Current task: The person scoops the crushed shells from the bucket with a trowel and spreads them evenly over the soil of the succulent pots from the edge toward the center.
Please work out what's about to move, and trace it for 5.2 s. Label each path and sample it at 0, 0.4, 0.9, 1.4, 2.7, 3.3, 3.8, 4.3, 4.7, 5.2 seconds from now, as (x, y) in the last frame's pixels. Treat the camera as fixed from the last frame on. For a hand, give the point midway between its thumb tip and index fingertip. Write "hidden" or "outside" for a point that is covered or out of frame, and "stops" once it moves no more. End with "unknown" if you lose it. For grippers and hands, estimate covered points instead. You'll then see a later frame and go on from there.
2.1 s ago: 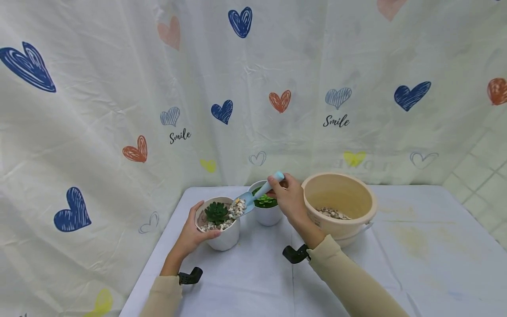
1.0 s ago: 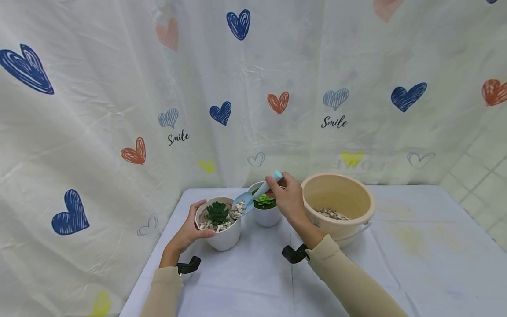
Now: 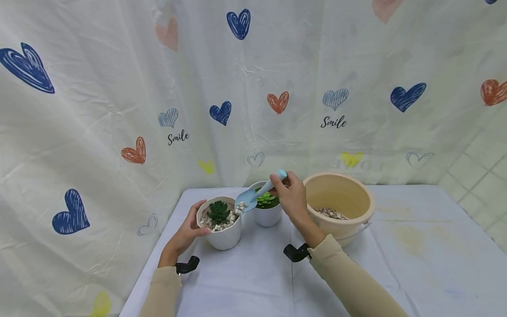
light blue trowel: (257, 194) (258, 194) (257, 192) (257, 192) (266, 190) (329, 177) (348, 190) (340, 195) (336, 197) (331, 200)
left hand: (214, 215) (214, 214) (219, 215) (218, 215) (213, 214) (212, 200) (278, 208) (314, 197) stops
right hand: (279, 176) (279, 176) (277, 177) (277, 177) (293, 173) (366, 164) (372, 175) (346, 181) (342, 185) (341, 185)

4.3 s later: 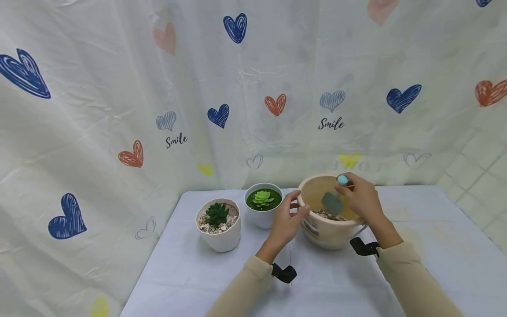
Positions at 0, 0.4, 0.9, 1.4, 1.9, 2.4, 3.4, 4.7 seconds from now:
light blue trowel: (337, 196) (334, 198) (329, 202) (327, 204) (327, 207) (328, 209) (332, 196) (340, 192)
right hand: (344, 182) (340, 186) (339, 187) (340, 188) (340, 189) (342, 186) (359, 174) (374, 174)

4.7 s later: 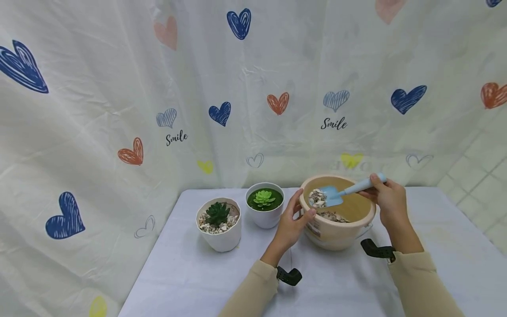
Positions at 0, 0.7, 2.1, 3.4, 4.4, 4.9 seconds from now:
light blue trowel: (343, 193) (342, 193) (322, 182) (263, 193) (259, 194) (258, 194)
left hand: (315, 199) (315, 199) (248, 200) (218, 218) stops
right hand: (378, 175) (379, 176) (357, 162) (290, 173) (281, 175) (280, 175)

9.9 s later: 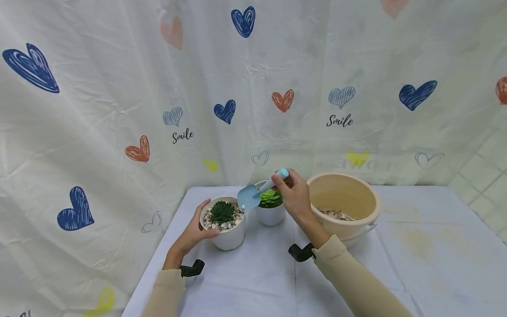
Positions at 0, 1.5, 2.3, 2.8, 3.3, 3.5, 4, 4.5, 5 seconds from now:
light blue trowel: (259, 191) (257, 193) (274, 182) (337, 174) (354, 193) (349, 195) (343, 198) (342, 200) (337, 204)
left hand: (221, 215) (218, 214) (215, 212) (220, 198) (292, 208) (310, 207) (320, 199) stops
right hand: (280, 175) (278, 179) (303, 168) (376, 163) (375, 177) (362, 180) (350, 184) stops

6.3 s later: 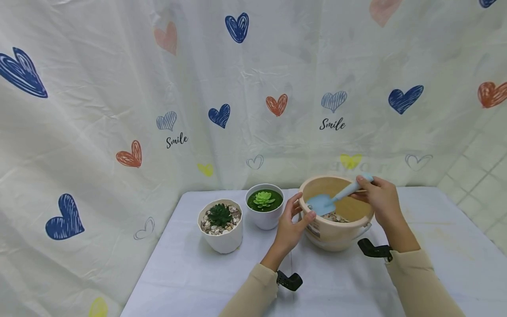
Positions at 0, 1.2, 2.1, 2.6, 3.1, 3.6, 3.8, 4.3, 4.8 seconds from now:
light blue trowel: (334, 199) (345, 194) (337, 184) (308, 183) (284, 189) (271, 192) (266, 194) (259, 194) (257, 194)
right hand: (363, 178) (383, 178) (376, 168) (342, 165) (316, 171) (298, 173) (292, 175) (281, 176) (279, 178)

